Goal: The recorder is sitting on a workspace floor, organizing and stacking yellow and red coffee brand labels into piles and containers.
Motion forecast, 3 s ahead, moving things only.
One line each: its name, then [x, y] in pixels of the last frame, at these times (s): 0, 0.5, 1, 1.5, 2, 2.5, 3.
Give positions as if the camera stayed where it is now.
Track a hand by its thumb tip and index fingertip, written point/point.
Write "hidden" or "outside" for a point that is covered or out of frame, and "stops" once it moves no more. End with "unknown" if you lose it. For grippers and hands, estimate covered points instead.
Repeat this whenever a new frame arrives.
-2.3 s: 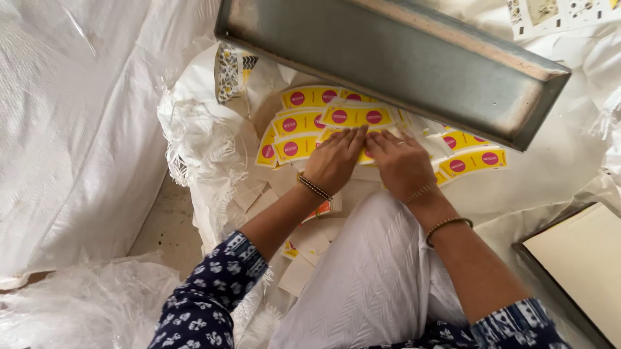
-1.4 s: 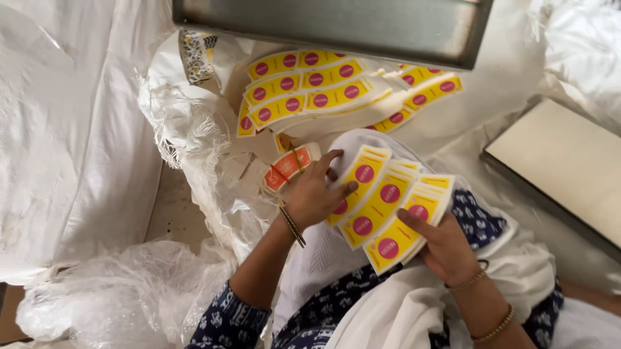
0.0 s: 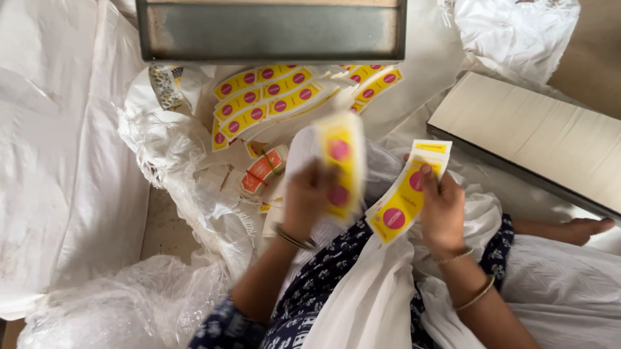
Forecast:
small stack of yellow labels: [406, 196] [381, 187] [287, 169] [308, 173] [319, 175] [295, 173] [302, 173]
left hand: [346, 180]/[347, 178] [338, 187]/[328, 158] [244, 186]/[264, 161] [294, 175]/[296, 168] [296, 174]/[295, 169] [291, 178]/[291, 166] [296, 176]/[294, 159]
right hand: [420, 168]/[413, 179] [371, 171]/[371, 161] [293, 179]/[289, 162] [324, 170]/[328, 157] [394, 153]/[363, 147] [295, 182]/[292, 157] [315, 177]/[308, 162]

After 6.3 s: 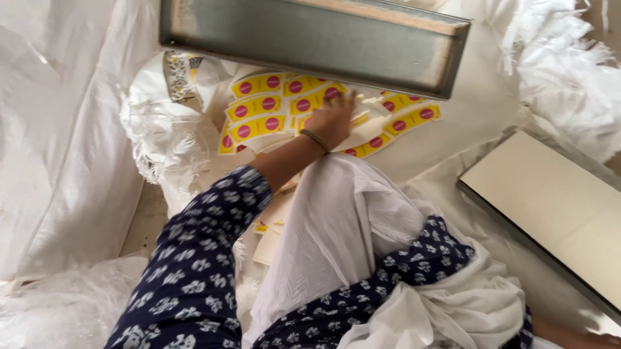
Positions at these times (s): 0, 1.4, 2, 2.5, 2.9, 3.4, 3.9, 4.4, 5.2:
bunch of yellow label sheets: [291, 122] [272, 123] [257, 81] [370, 251] [378, 342] [358, 342] outside [394, 335] outside
left hand: [346, 118]/[354, 92] [294, 129]/[297, 111] [246, 119]/[256, 92] [402, 276]/[409, 232] [316, 263]/[304, 236] [304, 287]/[313, 273] [385, 266]/[377, 233] [395, 245]/[383, 208] [380, 265]/[372, 235]
right hand: [584, 304]/[592, 283] [364, 79]/[349, 69] [370, 90]/[369, 86] [484, 305]/[427, 257] [425, 298]/[436, 272] [409, 300]/[423, 281] [412, 301]/[434, 285] [424, 295]/[479, 281] [428, 292]/[441, 282]

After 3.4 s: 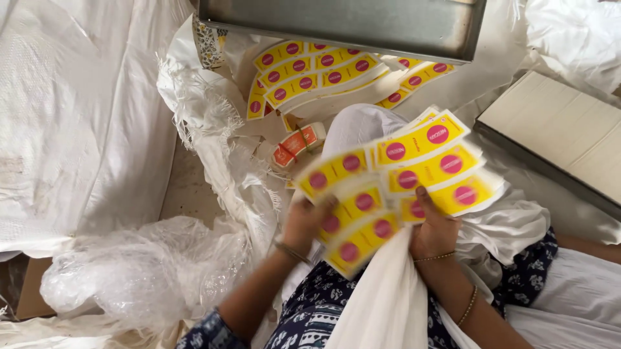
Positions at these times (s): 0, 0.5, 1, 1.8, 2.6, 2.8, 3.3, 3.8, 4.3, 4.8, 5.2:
bunch of yellow label sheets: [393, 189] [406, 199] [426, 177] [432, 161] [460, 167] [460, 167] [405, 183] [387, 185] [384, 187] [371, 176] [371, 176]
small stack of yellow labels: hidden hidden hidden hidden [462, 188] [477, 194] [486, 202] [459, 172] [476, 180] [481, 181] [488, 192]
left hand: [330, 199]/[334, 192] [401, 160]/[392, 134] [405, 151]/[392, 122] [398, 154]/[390, 131] [430, 177]/[429, 148] [414, 158]/[409, 158] [398, 132]/[394, 110] [400, 146]/[392, 106] [426, 143]/[422, 135] [447, 169]/[449, 131] [471, 175]/[470, 148]
right hand: [422, 190]/[432, 175] [424, 193]/[440, 180] [431, 193]/[476, 174] [437, 178]/[447, 170] [469, 178]/[457, 185] [496, 178]/[476, 166] [469, 193]/[469, 188] [429, 170]/[437, 168] [447, 179]/[455, 166] [476, 179]/[474, 175] [512, 183]/[485, 158]

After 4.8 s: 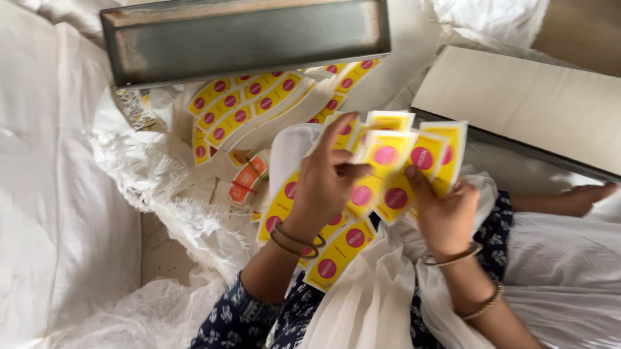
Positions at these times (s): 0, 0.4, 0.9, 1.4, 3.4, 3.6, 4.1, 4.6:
small stack of yellow labels: [412, 173] [420, 182] [368, 258] [368, 258] outside outside outside outside
left hand: [374, 172]/[365, 136] [399, 171]/[390, 145] [345, 211]/[349, 184] [348, 234]/[362, 188] outside outside outside outside
right hand: [411, 171]/[410, 166] [436, 168]/[409, 150] [353, 270]/[342, 248] [355, 264]/[348, 260] outside outside outside outside

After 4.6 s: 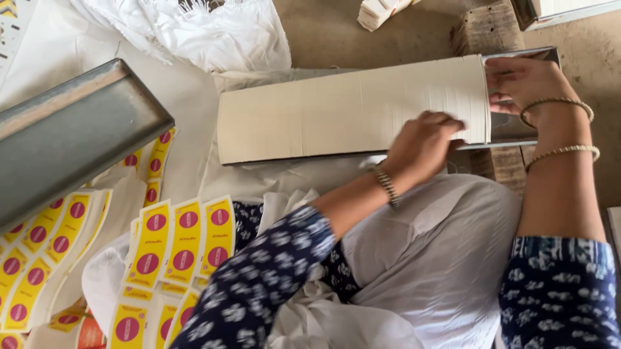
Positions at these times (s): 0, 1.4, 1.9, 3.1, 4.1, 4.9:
bunch of yellow label sheets: [170, 286] [207, 273] [153, 301] stops
small stack of yellow labels: hidden hidden [169, 220] [196, 255] [259, 303] [210, 320]
left hand: [459, 143]/[460, 133] [158, 174]/[150, 187] [116, 224]/[118, 220] [163, 258]/[166, 244] [182, 317]/[162, 282] outside/[154, 343]
right hand: [489, 88]/[484, 68] [225, 214]/[240, 173] [192, 228]/[199, 209] [205, 211]/[192, 230] [243, 310]/[229, 278] [201, 327]/[196, 293]

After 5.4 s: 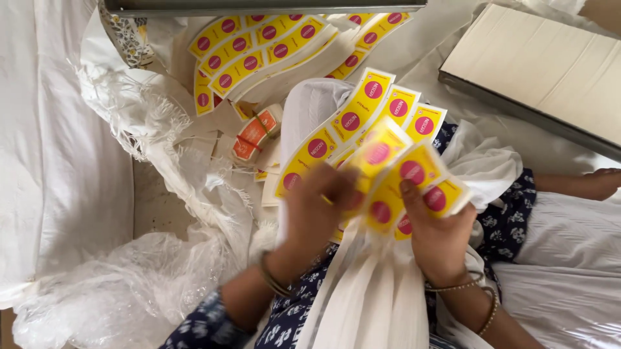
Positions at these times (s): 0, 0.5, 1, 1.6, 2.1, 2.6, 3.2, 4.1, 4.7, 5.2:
small stack of yellow labels: [412, 194] [422, 199] [438, 223] [423, 216] [426, 183] [480, 164] [469, 159] [429, 200] [420, 215] [379, 176]
left hand: [362, 190]/[361, 181] [367, 184]/[375, 176] [450, 185]/[469, 188] [354, 217]/[352, 162] [371, 201]/[351, 140] [303, 110]/[303, 109] [391, 96]/[390, 97] [440, 177]/[459, 168] [419, 165]/[433, 144] [327, 152]/[309, 127]
right hand: [404, 189]/[404, 174] [426, 188]/[427, 164] [503, 172]/[427, 162] [403, 216]/[411, 188] [404, 192]/[429, 168] [463, 152]/[477, 126] [459, 148]/[466, 132] [483, 151]/[407, 154] [404, 216]/[399, 198] [372, 184]/[383, 162]

